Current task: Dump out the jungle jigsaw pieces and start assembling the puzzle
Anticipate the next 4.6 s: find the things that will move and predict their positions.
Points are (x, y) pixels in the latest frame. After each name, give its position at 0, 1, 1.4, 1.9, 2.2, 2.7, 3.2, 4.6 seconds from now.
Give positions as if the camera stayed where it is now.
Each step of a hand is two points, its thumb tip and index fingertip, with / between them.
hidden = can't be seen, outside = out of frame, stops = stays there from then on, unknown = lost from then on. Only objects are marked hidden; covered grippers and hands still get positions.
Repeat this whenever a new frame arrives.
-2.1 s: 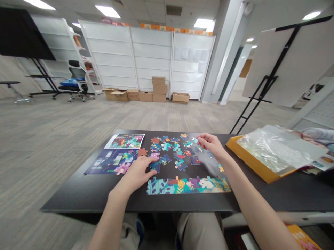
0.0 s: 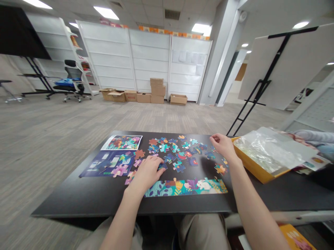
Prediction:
left hand: (163, 168)/(164, 165) (177, 172)/(178, 174) (179, 172)/(180, 171) (170, 168)/(171, 166) (164, 168)/(165, 165) (160, 172)/(160, 173) (164, 173)/(164, 175) (138, 158)/(140, 158)
right hand: (211, 138)/(211, 139) (225, 156)/(224, 155) (226, 164)/(221, 156) (220, 156)/(219, 152) (223, 150)/(220, 150) (206, 156)/(206, 152) (205, 159)/(205, 153) (200, 151)/(201, 154)

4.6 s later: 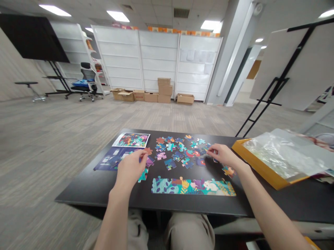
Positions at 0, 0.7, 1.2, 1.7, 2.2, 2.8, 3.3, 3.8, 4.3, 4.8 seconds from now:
purple jigsaw piece: (149, 162) (148, 161) (153, 158) (182, 165) (179, 158) (151, 162) (152, 163) (153, 164) stops
left hand: (147, 155)/(148, 155) (149, 164)/(145, 157) (153, 162)/(150, 150) (178, 170)/(181, 152) (175, 163)/(176, 148) (149, 165)/(147, 155) (151, 166)/(150, 157) (152, 167)/(151, 158) (155, 167)/(152, 158) (154, 166)/(152, 160)
right hand: (207, 152)/(208, 154) (207, 152)/(208, 155) (212, 147)/(213, 150) (216, 144)/(216, 147) (220, 142)/(219, 145) (208, 149)/(208, 151) stops

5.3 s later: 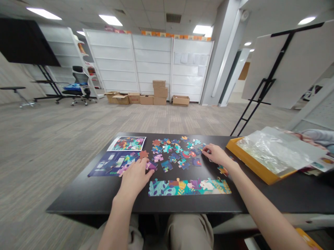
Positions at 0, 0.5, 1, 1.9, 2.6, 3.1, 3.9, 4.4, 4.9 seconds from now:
right hand: (203, 152)/(203, 153) (203, 152)/(203, 153) (203, 152)/(203, 153) (203, 152)/(203, 153) (203, 152)/(204, 153) (203, 152)/(203, 152) (204, 149)/(205, 150) (229, 132)/(227, 134) (224, 144)/(224, 146)

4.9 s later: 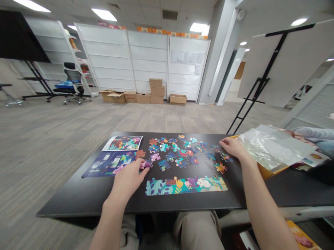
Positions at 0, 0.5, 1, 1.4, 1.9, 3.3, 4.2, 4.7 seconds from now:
orange and yellow jigsaw piece: (221, 167) (221, 167) (221, 168) (203, 160) (173, 166) (174, 174) stops
left hand: (146, 168)/(144, 164) (146, 169)/(144, 163) (149, 168)/(146, 164) (151, 164)/(149, 161) (161, 167)/(162, 163) (176, 200)/(176, 183) (180, 196)/(179, 182) (178, 196)/(178, 183)
right hand: (221, 142)/(220, 144) (218, 165)/(220, 159) (216, 167)/(220, 163) (200, 157)/(199, 154) (175, 165)/(177, 159) (176, 170)/(176, 168) (179, 162)/(180, 164) (189, 162)/(190, 165)

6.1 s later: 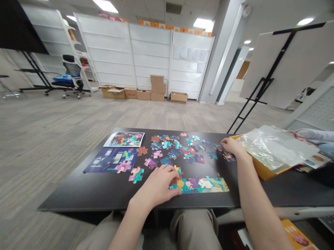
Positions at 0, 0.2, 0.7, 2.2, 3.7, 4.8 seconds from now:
reddish-brown jigsaw piece: (142, 151) (142, 151) (142, 151) (156, 150) (191, 167) (189, 171)
left hand: (180, 192)/(180, 182) (180, 191)/(180, 181) (165, 168)/(165, 167) (155, 155)/(152, 147) (185, 195)/(181, 182) (185, 195)/(181, 181)
right hand: (222, 145)/(220, 145) (216, 147)/(216, 146) (212, 145)/(214, 144) (202, 142)/(202, 143) (189, 164)/(188, 163) (186, 169)/(187, 168)

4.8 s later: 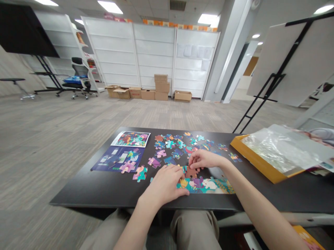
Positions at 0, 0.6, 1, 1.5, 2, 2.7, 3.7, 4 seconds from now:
reddish-brown jigsaw piece: (193, 172) (191, 172) (191, 172) (191, 170) (189, 171) (156, 165) (174, 166) (163, 162)
left hand: (189, 195)/(184, 181) (189, 195)/(184, 179) (188, 195)/(185, 177) (189, 195)/(185, 176) (188, 178)/(190, 165) (155, 170)/(153, 159) (170, 169)/(172, 155) (162, 166)/(163, 156)
right hand: (190, 169)/(191, 168) (189, 169)/(190, 167) (189, 169)/(190, 167) (188, 167)/(192, 167) (188, 167)/(187, 164) (187, 157)/(188, 154) (180, 161)/(181, 162) (186, 155)/(186, 157)

